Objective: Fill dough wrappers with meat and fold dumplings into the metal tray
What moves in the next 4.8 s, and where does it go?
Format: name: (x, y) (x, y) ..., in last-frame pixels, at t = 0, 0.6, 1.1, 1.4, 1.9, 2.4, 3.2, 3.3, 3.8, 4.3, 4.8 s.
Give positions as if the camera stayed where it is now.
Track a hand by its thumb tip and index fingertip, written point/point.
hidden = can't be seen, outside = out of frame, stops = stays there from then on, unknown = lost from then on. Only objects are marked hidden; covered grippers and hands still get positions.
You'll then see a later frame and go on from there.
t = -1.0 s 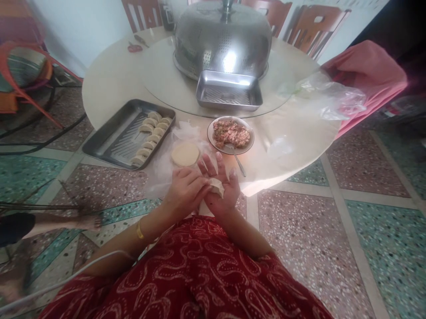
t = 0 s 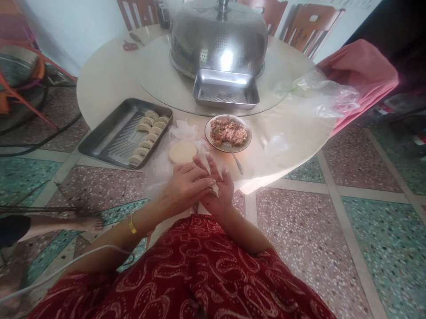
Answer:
left hand: (212, 187)/(213, 186) (215, 190)/(215, 192) (217, 192)/(218, 190) (218, 193)/(217, 194) (221, 194)/(218, 196) (209, 186)/(208, 185) (208, 191)/(213, 178) (209, 193)/(215, 183) (212, 194)/(215, 181) (203, 191)/(206, 179) (204, 194)/(206, 180)

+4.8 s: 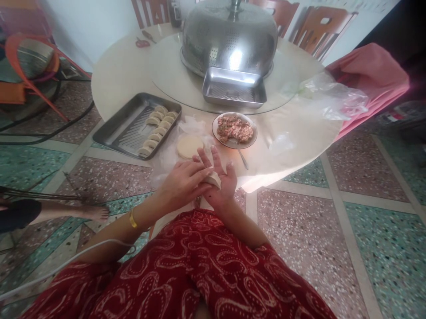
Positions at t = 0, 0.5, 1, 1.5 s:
folded dumpling: (213, 179) (209, 181) (166, 148) (151, 123)
left hand: (211, 184)/(213, 172) (207, 185)/(219, 174) (162, 152)/(171, 145) (147, 129)/(152, 127)
right hand: (229, 160)/(213, 148) (220, 162)/(206, 151) (209, 143)/(195, 132) (227, 175)/(227, 159)

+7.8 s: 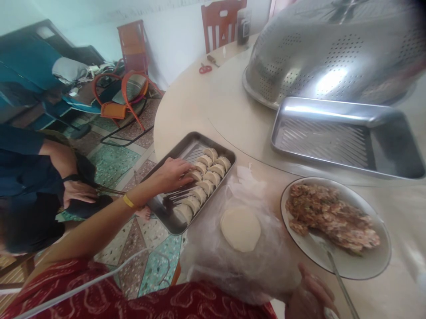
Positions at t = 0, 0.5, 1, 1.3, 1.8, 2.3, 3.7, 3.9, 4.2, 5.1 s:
round dough wrapper: (240, 227) (240, 227) (240, 227) (240, 227) (240, 227) (240, 227) (236, 236) (237, 229) (230, 228) outside
left hand: (192, 178)/(194, 171) (192, 178)/(192, 172) (183, 193)/(192, 195) (232, 244)/(235, 237) (239, 244)/(243, 235) (244, 238)/(242, 234) (222, 244)/(230, 237) (219, 236)/(234, 246) (218, 211)/(244, 226) (237, 275)/(291, 304)

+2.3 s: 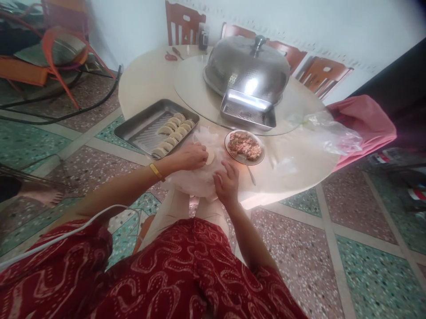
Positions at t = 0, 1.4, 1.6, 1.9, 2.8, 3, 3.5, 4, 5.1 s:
round dough wrapper: (208, 157) (199, 155) (200, 150) (196, 141) (212, 179) (215, 187) (213, 187) (218, 180) (220, 180)
metal spoon: (249, 170) (249, 170) (249, 170) (249, 170) (249, 170) (249, 170) (249, 170) (258, 160) (251, 154)
left hand: (204, 161)/(202, 163) (192, 146)/(196, 149) (190, 146)/(198, 154) (189, 130)/(204, 136) (200, 157)/(224, 161) (206, 164)/(229, 170) (208, 169)/(225, 175) (217, 166)/(229, 169) (219, 165)/(230, 170)
right hand: (217, 174)/(213, 173) (205, 146)/(204, 146) (204, 133)/(203, 134) (200, 145)/(197, 146) (225, 185)/(221, 177) (228, 181)/(225, 178) (260, 184)/(256, 174) (259, 166)/(254, 160) (251, 151)/(245, 150)

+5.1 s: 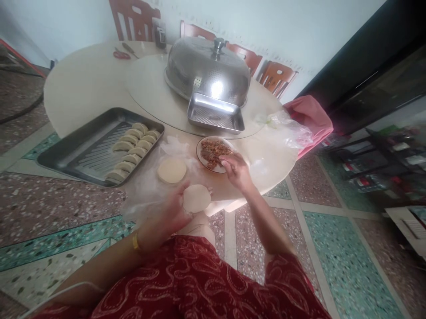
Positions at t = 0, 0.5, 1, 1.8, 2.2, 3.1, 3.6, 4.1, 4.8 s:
round dough wrapper: (196, 198) (195, 200) (197, 200) (200, 203) (205, 197) (203, 185) (202, 191) (203, 197) (203, 200)
metal spoon: (225, 162) (231, 164) (232, 166) (234, 167) (235, 167) (226, 181) (246, 198) (234, 203) (228, 202)
portion of meat filling: (212, 165) (213, 165) (213, 165) (218, 166) (217, 166) (204, 184) (203, 191) (199, 198) (201, 203)
left hand: (192, 182)/(206, 184) (191, 185)/(204, 184) (193, 184)/(206, 185) (197, 185)/(211, 189) (201, 180)/(216, 184) (195, 172)/(211, 172) (193, 172)/(215, 177) (196, 178)/(216, 185) (196, 181)/(218, 186)
right hand: (224, 162)/(218, 161) (233, 165)/(228, 165) (234, 170)/(229, 168) (237, 170)/(233, 169) (245, 170)/(240, 168) (243, 184)/(236, 182) (267, 209)/(265, 206) (252, 211)/(250, 209) (245, 207)/(242, 206)

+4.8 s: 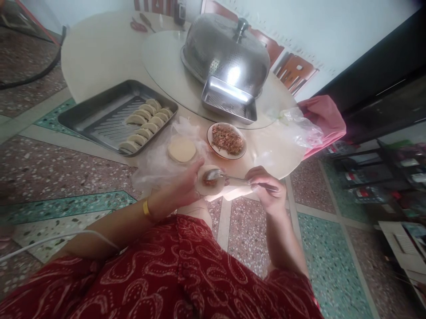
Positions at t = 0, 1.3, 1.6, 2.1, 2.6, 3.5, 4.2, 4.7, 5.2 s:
round dough wrapper: (210, 180) (206, 170) (204, 168) (203, 166) stops
metal spoon: (236, 180) (232, 175) (223, 180) (230, 170) (229, 165) (226, 169) (216, 175) (224, 167) (223, 168)
portion of meat filling: (209, 180) (205, 170) (202, 166) (201, 165) (202, 164) (200, 166) (200, 167) (201, 163) (202, 163)
left hand: (204, 161)/(225, 168) (198, 154)/(215, 156) (195, 152)/(211, 154) (193, 152)/(211, 152) (192, 152)/(207, 151) (194, 153)/(208, 153) (193, 152)/(212, 153) (190, 150)/(208, 148) (192, 150)/(210, 148)
right hand: (252, 187)/(250, 185) (249, 185)/(244, 180) (237, 188)/(232, 184) (245, 179)/(242, 175) (245, 174)/(243, 170) (239, 178)/(237, 174) (229, 189)/(219, 187) (239, 183)/(234, 177) (242, 183)/(237, 177)

